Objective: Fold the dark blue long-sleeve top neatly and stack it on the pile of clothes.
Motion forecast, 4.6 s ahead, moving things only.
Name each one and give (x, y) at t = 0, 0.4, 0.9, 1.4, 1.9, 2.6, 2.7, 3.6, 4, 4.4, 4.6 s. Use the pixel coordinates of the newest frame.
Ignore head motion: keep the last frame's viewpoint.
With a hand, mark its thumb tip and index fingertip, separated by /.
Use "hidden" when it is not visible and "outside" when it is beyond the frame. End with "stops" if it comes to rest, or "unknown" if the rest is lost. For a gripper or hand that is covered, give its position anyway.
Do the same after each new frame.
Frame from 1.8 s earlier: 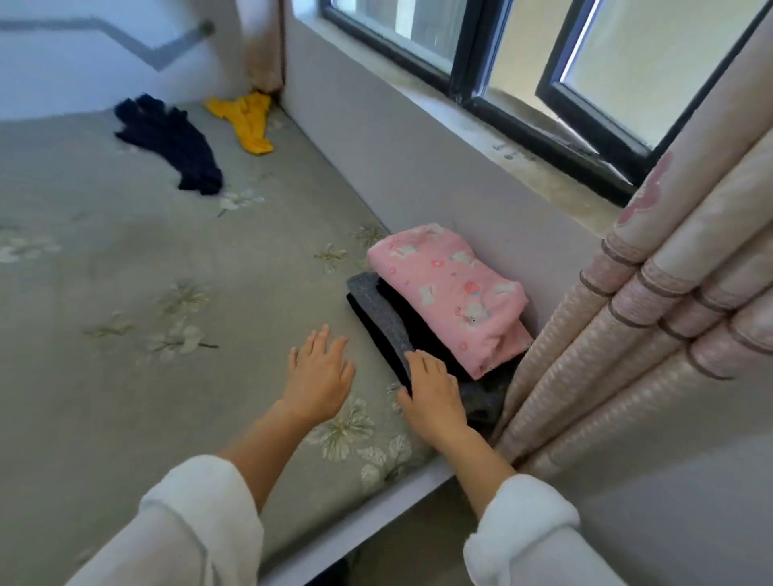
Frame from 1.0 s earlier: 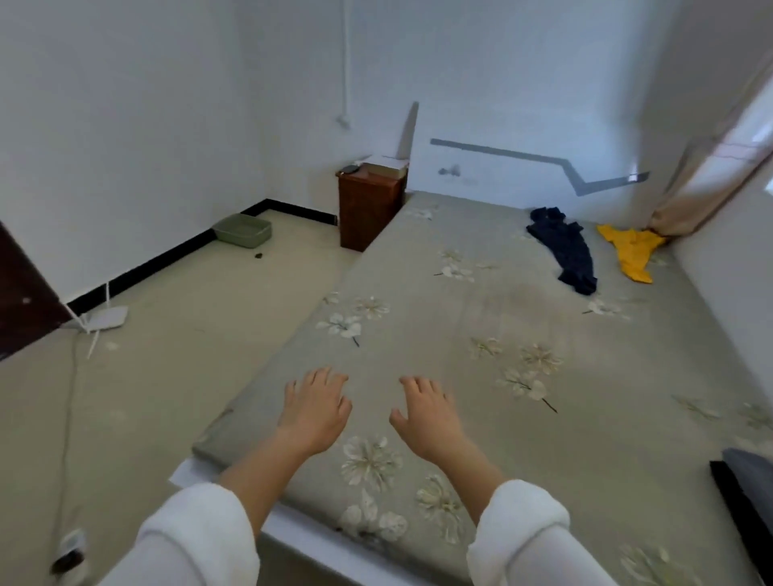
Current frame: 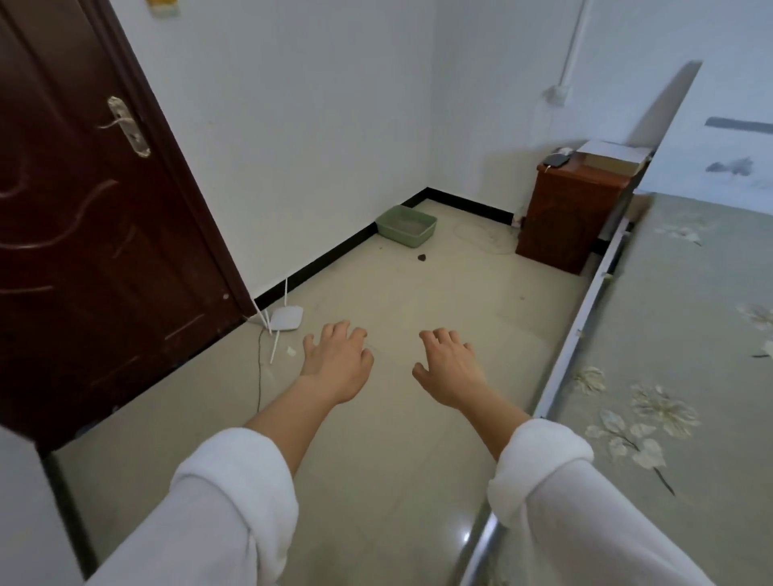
left hand: (365, 345)/(362, 327) (381, 263)/(380, 259) (456, 183)/(460, 181) (578, 169)/(581, 171) (631, 155)/(634, 158) (722, 172)/(727, 177) (738, 179)/(742, 185) outside outside outside outside
right hand: (416, 360)/(423, 338) (424, 276)/(437, 265) (487, 207)/(504, 200) (596, 193)/(613, 192) (653, 174)/(672, 175) (738, 192)/(757, 200) (755, 199)/(772, 207) outside outside outside outside

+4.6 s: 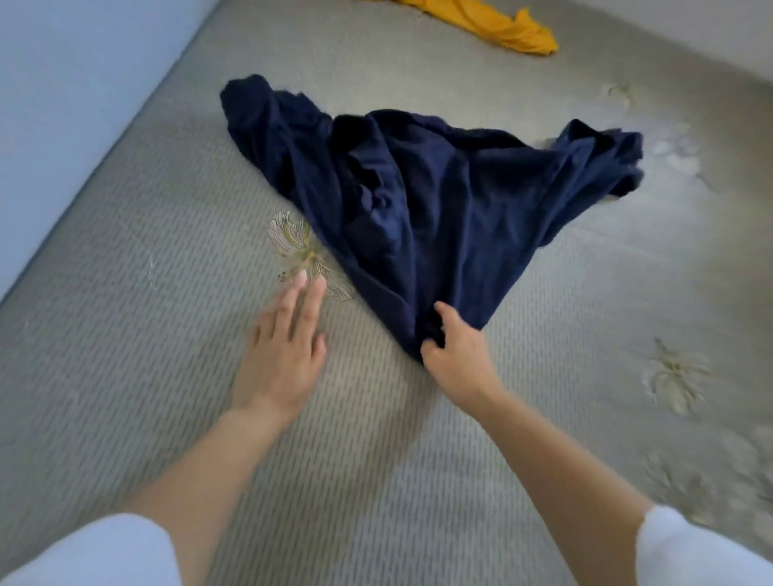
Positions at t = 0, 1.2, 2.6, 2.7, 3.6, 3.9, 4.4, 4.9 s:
dark blue long-sleeve top: (429, 211) (510, 434) hidden hidden hidden outside (745, 582) (699, 556)
left hand: (318, 338)/(308, 275) (470, 487)/(473, 501) unknown
right hand: (427, 335)/(439, 295) outside unknown

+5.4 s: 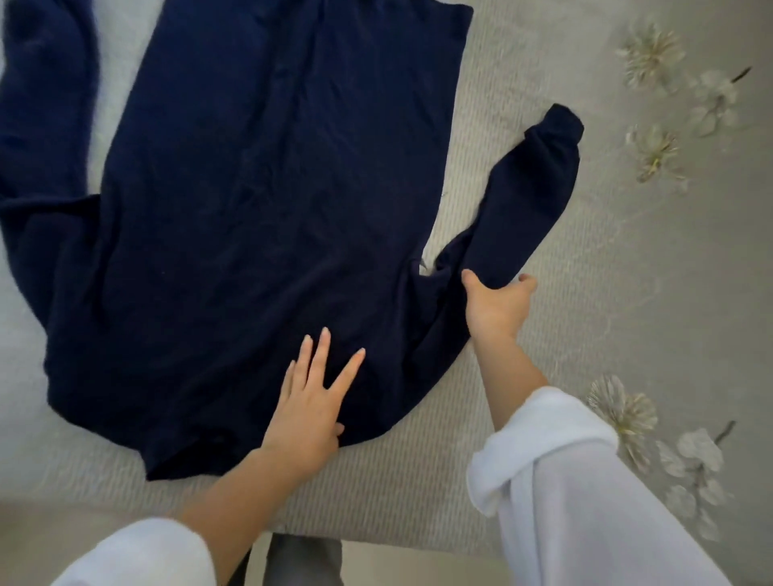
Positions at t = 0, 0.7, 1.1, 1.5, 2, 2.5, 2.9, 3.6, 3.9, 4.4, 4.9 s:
dark blue long-sleeve top: (272, 224) (281, 212) (285, 201) (277, 201) (276, 212) (277, 221) (284, 204) (285, 218) (292, 223) (226, 200) (245, 197)
left hand: (346, 417)/(352, 344) (337, 406)/(359, 333) (355, 404)/(391, 335) (365, 412)/(386, 354) (346, 441)/(374, 405) (225, 205)/(235, 195) (238, 71)/(232, 39) (60, 59)/(43, 24) (29, 111)/(19, 124) outside outside/(14, 79)
right hand: (467, 272)/(498, 275) (594, 300)/(559, 298) (682, 395)/(663, 367) (417, 117)/(440, 66) (367, 337)/(392, 276) (321, 272)/(346, 214) (317, 236)/(338, 197) (313, 238)/(337, 198) (193, 239)/(213, 191) (119, 270)/(125, 221) (118, 269)/(124, 219)

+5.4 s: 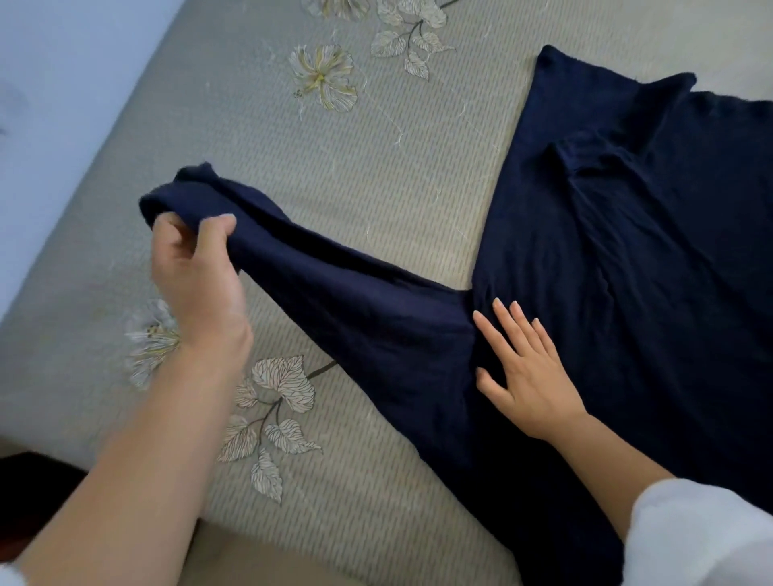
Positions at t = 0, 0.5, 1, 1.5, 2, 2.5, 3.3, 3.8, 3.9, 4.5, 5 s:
dark blue long-sleeve top: (640, 326) (629, 323) (679, 336) (620, 321) (617, 313) (604, 311) (618, 327) (661, 351) (637, 383) (708, 368) (629, 342)
left hand: (227, 218)/(213, 226) (205, 258)/(188, 270) (473, 136)/(449, 136) (559, 387)/(548, 322) (538, 371)/(535, 324) (543, 380)/(535, 326) (478, 521)/(533, 458) (516, 452)/(539, 480) (510, 519)/(524, 543) (575, 250)/(587, 249) (509, 174)/(483, 182)
right hand: (478, 366)/(480, 311) (427, 491)/(427, 412) (580, 390)/(567, 372) (714, 305)/(714, 309) (710, 193)/(692, 192) (748, 251)/outside outside/(710, 503) outside/(734, 492) outside/(732, 574) outside outside

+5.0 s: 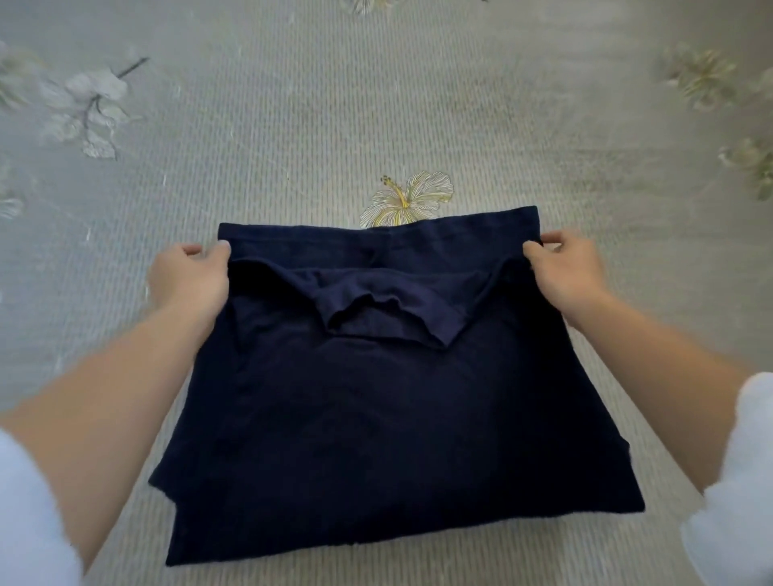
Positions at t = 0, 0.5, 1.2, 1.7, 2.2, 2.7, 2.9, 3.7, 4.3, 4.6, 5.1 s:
dark blue long-sleeve top: (389, 393) (390, 370) (394, 365) (394, 365) (385, 361) (312, 380) (246, 409) (266, 461) (298, 474) (298, 474) (286, 509)
left hand: (222, 241)/(211, 253) (199, 219)/(191, 223) (318, 272)/(306, 234) (389, 398)/(367, 342) (597, 487)/(563, 408) (348, 470)/(366, 427) (190, 511)/(200, 459) (119, 546)/(125, 543) (246, 523)/(182, 481) (221, 549)/(157, 501) outside
right hand: (530, 243)/(534, 242) (559, 237)/(570, 226) (467, 263)/(481, 226) (518, 385)/(511, 334) (516, 282)/(547, 255) (426, 229)/(438, 210) (240, 231)/(240, 217) (394, 474)/(413, 493) (340, 455)/(339, 392) (387, 409)/(370, 357) (416, 456)/(425, 442)

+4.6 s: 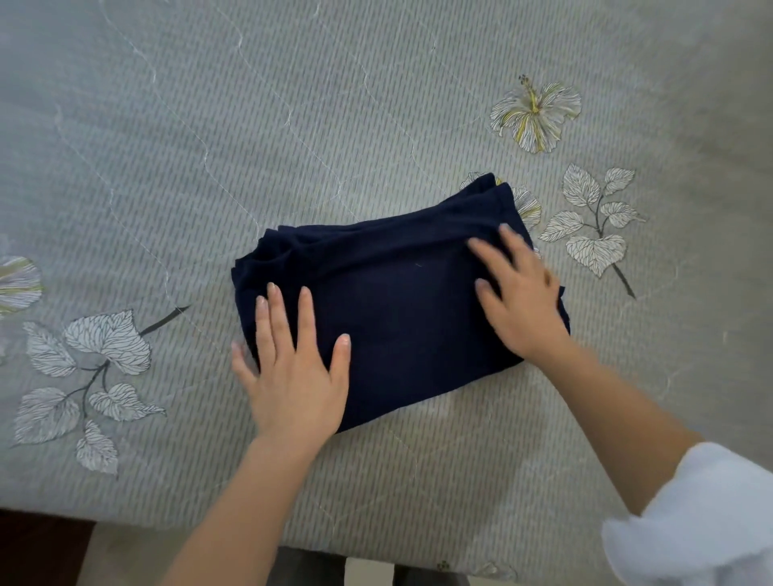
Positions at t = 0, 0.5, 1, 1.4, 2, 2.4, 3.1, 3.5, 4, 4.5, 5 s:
dark blue long-sleeve top: (401, 304) (404, 318) outside outside outside outside outside outside outside outside outside
left hand: (342, 336)/(297, 286) (289, 366)/(289, 360) (508, 568)/(508, 568) outside outside outside outside outside outside outside outside
right hand: (480, 279)/(479, 233) (513, 310)/(516, 306) outside outside outside outside outside outside outside outside outside

